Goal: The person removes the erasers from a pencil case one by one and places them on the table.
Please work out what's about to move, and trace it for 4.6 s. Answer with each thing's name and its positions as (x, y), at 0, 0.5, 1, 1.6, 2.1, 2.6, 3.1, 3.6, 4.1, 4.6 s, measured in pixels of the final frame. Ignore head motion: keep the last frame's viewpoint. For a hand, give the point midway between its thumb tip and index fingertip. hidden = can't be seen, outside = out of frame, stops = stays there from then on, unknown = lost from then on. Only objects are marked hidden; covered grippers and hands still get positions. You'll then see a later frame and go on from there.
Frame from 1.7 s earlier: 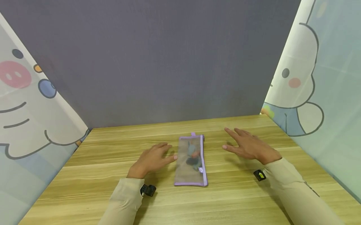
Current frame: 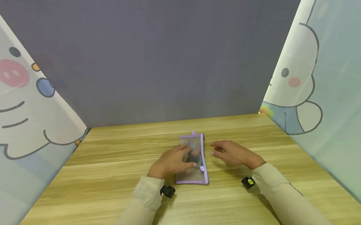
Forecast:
right hand: (211, 151) (211, 153) (211, 147) (210, 146) (206, 141) (204, 141) (203, 142) (204, 141) (203, 143) (206, 148)

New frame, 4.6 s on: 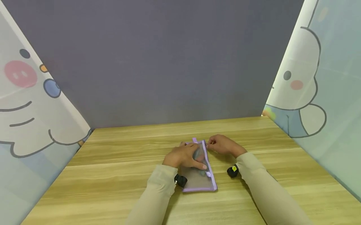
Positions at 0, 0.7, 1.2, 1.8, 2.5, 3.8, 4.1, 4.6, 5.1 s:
left hand: (204, 158) (205, 157) (208, 158) (209, 157) (209, 156) (210, 150) (210, 150) (209, 153) (207, 158)

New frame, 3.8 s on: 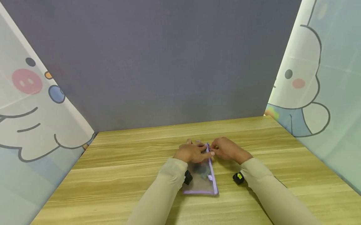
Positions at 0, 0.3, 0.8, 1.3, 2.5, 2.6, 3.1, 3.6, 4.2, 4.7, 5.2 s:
left hand: (212, 151) (212, 151) (211, 154) (209, 159) stops
right hand: (212, 153) (212, 154) (214, 154) (214, 154) (213, 156) (214, 156) (213, 157) stops

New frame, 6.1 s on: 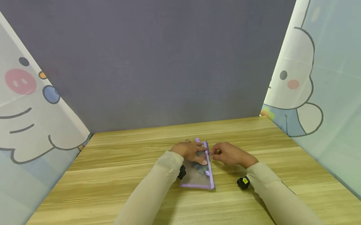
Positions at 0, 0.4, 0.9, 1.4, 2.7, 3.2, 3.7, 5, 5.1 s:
right hand: (212, 159) (213, 159) (214, 160) (215, 162) (215, 162) (215, 162) (215, 163) (217, 168) (217, 168)

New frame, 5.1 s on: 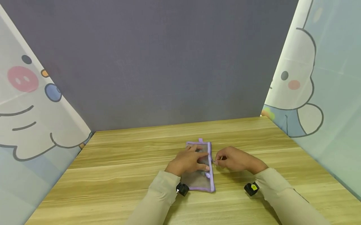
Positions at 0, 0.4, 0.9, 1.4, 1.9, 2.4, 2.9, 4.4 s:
right hand: (217, 167) (217, 165) (218, 164) (218, 166) (219, 169) (218, 165) (218, 165) (220, 174)

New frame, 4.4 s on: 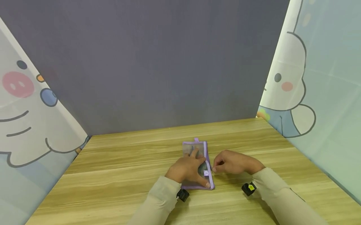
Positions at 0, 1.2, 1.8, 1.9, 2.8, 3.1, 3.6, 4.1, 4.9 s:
right hand: (217, 176) (219, 191) (217, 186) (216, 184) (219, 190) (217, 191) (214, 183) (215, 171) (211, 165)

